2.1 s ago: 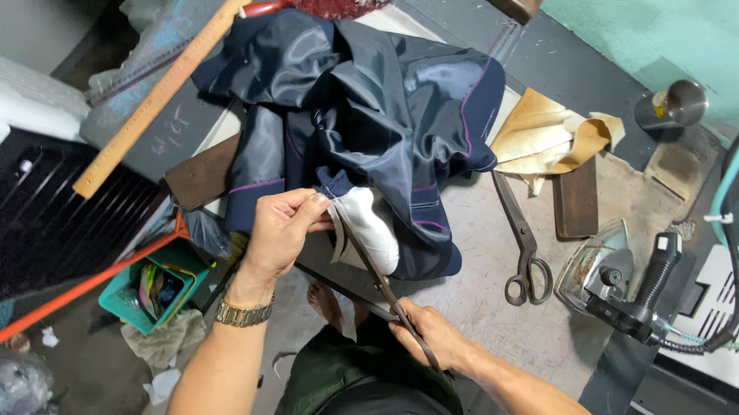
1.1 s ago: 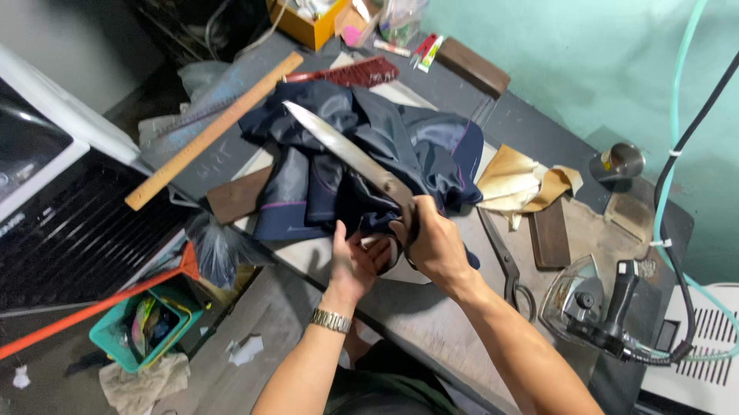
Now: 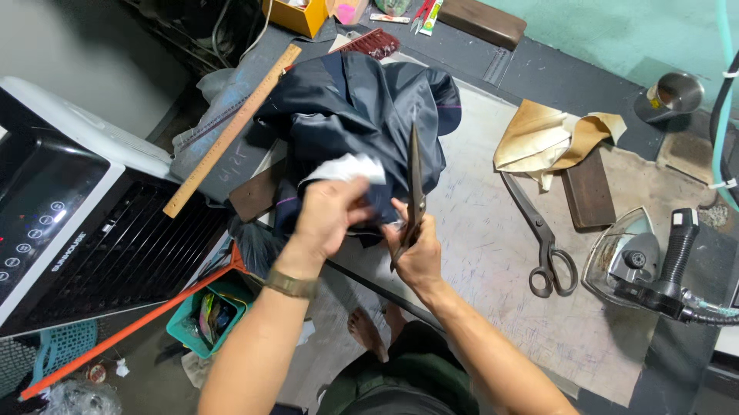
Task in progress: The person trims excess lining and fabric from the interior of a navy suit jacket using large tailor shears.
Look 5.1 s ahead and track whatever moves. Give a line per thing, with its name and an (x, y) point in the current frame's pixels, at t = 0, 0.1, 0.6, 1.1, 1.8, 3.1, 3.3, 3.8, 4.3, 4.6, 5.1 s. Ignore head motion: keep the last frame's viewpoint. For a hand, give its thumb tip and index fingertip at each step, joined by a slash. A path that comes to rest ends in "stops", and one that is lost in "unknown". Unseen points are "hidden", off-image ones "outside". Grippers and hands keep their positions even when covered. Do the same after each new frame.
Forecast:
navy suit jacket: (358, 138) (356, 139) (349, 146) (373, 146) (383, 136) (375, 128) (374, 126) (369, 129) stops
large tailor shears: (416, 202) (415, 188) (394, 190) (441, 224) (436, 305) (429, 275) (427, 274) (421, 274) stops
left hand: (368, 178)/(360, 190) (323, 143)/(330, 162) (285, 176)/(293, 186) (336, 178)/(343, 179) (359, 198)/(353, 199) (356, 195)/(354, 200) (357, 194)/(356, 199) (353, 197)/(352, 206) (351, 193)/(353, 201) stops
right hand: (380, 224)/(399, 214) (377, 213)/(400, 202) (368, 221)/(382, 207) (428, 266)/(429, 255) (464, 334)/(463, 334) (456, 306)/(458, 311) (449, 305)/(450, 309) (449, 302)/(439, 304) (443, 304)/(440, 304) stops

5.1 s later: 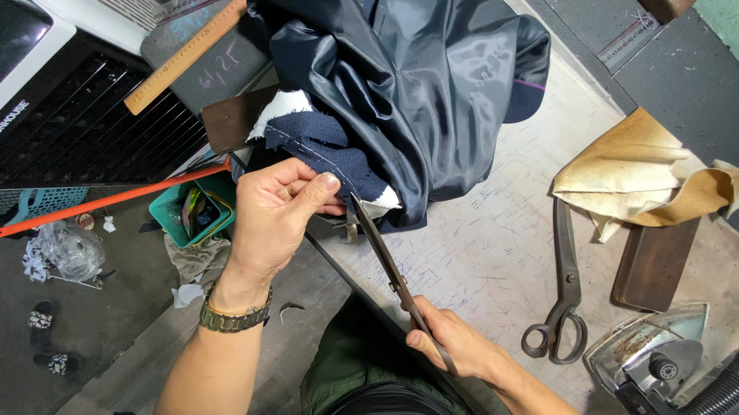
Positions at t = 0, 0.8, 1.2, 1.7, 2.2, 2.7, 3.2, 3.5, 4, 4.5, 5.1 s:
navy suit jacket: (390, 98) (392, 98) (392, 97) (387, 93) (387, 85) (388, 86) (386, 85) (386, 83) (383, 80) (381, 77) (380, 74)
large tailor shears: (400, 285) (400, 284) (402, 289) (404, 286) (404, 280) (404, 276) (405, 274) (403, 272) (402, 268) (397, 267) (395, 269)
left hand: (335, 180)/(334, 191) (336, 182)/(334, 196) (334, 183)/(336, 195) (336, 172)/(332, 184) (333, 172)/(331, 187) (332, 172)/(330, 190) (328, 172)/(326, 196) (330, 175)/(329, 195) (310, 152)/(302, 183) (313, 159)/(311, 184) (312, 160)/(313, 185)
right hand: (408, 336)/(410, 322) (408, 331)/(412, 322) (410, 334)/(418, 328) (416, 331)/(417, 324) (416, 325)/(412, 316) (414, 318)/(418, 313) (417, 318)/(418, 311) (414, 317)/(413, 305) (411, 314)/(427, 311) (410, 313)/(419, 308) (410, 315)/(404, 308)

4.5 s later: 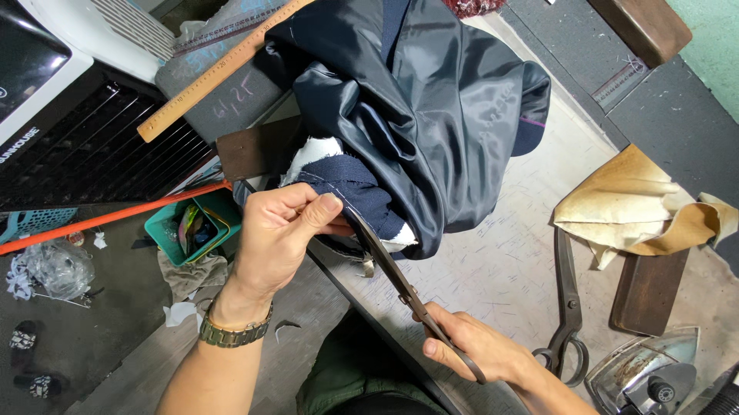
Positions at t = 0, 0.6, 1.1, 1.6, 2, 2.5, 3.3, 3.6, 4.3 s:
navy suit jacket: (404, 127) (403, 124) (404, 122) (403, 120) (401, 121) (397, 118) (382, 114) stops
left hand: (339, 201)/(335, 224) (337, 202)/(336, 225) (336, 202)/(335, 227) (332, 203)/(333, 227) (336, 206)/(328, 233) (306, 184)/(309, 209) (304, 185)/(299, 225) (304, 185)/(284, 230) (302, 188)/(286, 231)

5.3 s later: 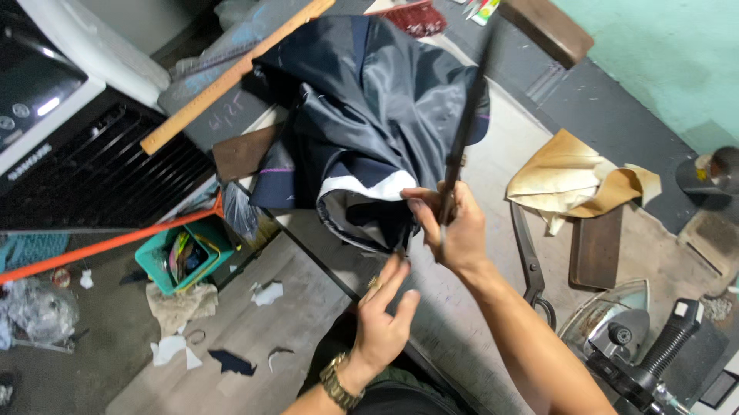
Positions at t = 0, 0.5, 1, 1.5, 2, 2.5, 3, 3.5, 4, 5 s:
navy suit jacket: (369, 129) (361, 123) (344, 114) (347, 121) (365, 123) (364, 123) (362, 121) (365, 120) (359, 118) (359, 123)
large tailor shears: (455, 156) (415, 169) (365, 205) (367, 243) (369, 280) (364, 284) (359, 279) (360, 278) (363, 275) (385, 291)
left hand: (412, 292)/(405, 263) (325, 150)/(323, 169) (234, 141)/(251, 152) (263, 155)/(268, 161) (299, 176)/(301, 175) (306, 190)/(296, 153) (310, 182)/(319, 181) (303, 168)/(311, 182) (297, 171)/(303, 185) (321, 208)/(323, 202)
right hand: (415, 201)/(437, 202) (357, 201)/(388, 198) (317, 227)/(340, 218) (364, 298)/(371, 289) (382, 325)/(390, 321) (379, 330)/(388, 335) (365, 323)/(370, 325) (368, 321)/(369, 318) (367, 315)/(377, 311) (393, 334)/(404, 333)

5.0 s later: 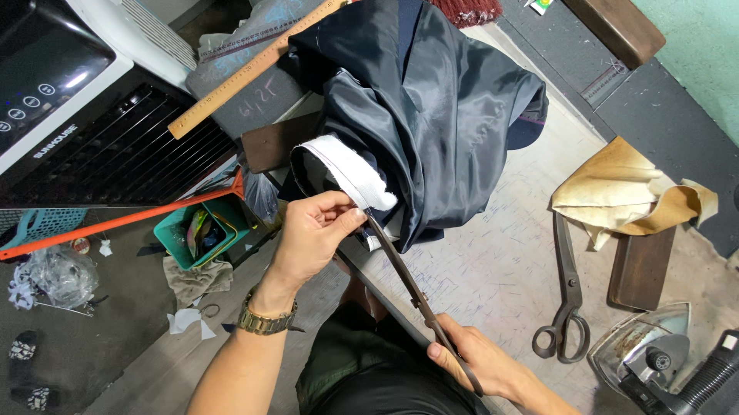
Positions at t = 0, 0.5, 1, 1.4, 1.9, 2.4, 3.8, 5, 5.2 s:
large tailor shears: (419, 300) (411, 294) (409, 288) (406, 274) (413, 273) (409, 271) (403, 268) (494, 245) (512, 254)
left hand: (366, 215)/(368, 209) (367, 218)/(368, 210) (354, 189)/(355, 203) (347, 178)/(351, 192) (346, 174)/(352, 188) (338, 169)/(345, 184) (329, 170)/(339, 184) (341, 230)/(319, 216) (343, 240)/(337, 250)
right hand: (428, 347)/(437, 344) (419, 341)/(426, 339) (416, 333)/(421, 327) (414, 317)/(419, 308) (422, 312)/(429, 311) (422, 312)/(432, 311) (418, 309)/(430, 311) (463, 280)/(473, 295) (481, 284)/(487, 303)

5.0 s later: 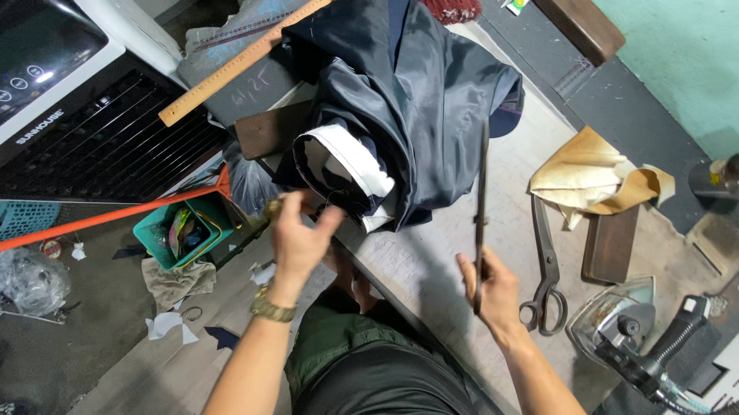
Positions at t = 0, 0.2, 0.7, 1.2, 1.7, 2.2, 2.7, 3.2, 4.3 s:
navy suit jacket: (395, 115) (395, 115) (395, 115) (382, 106) (394, 77) outside outside (416, 142) (411, 139)
large tailor shears: (480, 221) (497, 230) (500, 248) (502, 261) stops
left hand: (337, 210)/(315, 198) (338, 222)/(332, 232) (294, 226)/(294, 218) (289, 185)/(283, 153) outside/(361, 15) unknown
right hand: (453, 256)/(462, 271) (469, 260)/(475, 279) (480, 293)/(498, 281) (327, 173)/(327, 179) (425, 61)/(484, 8) (339, 142)/(401, 83) (373, 167)/(376, 152) (490, 188)/(479, 161) (410, 147)/(405, 146)

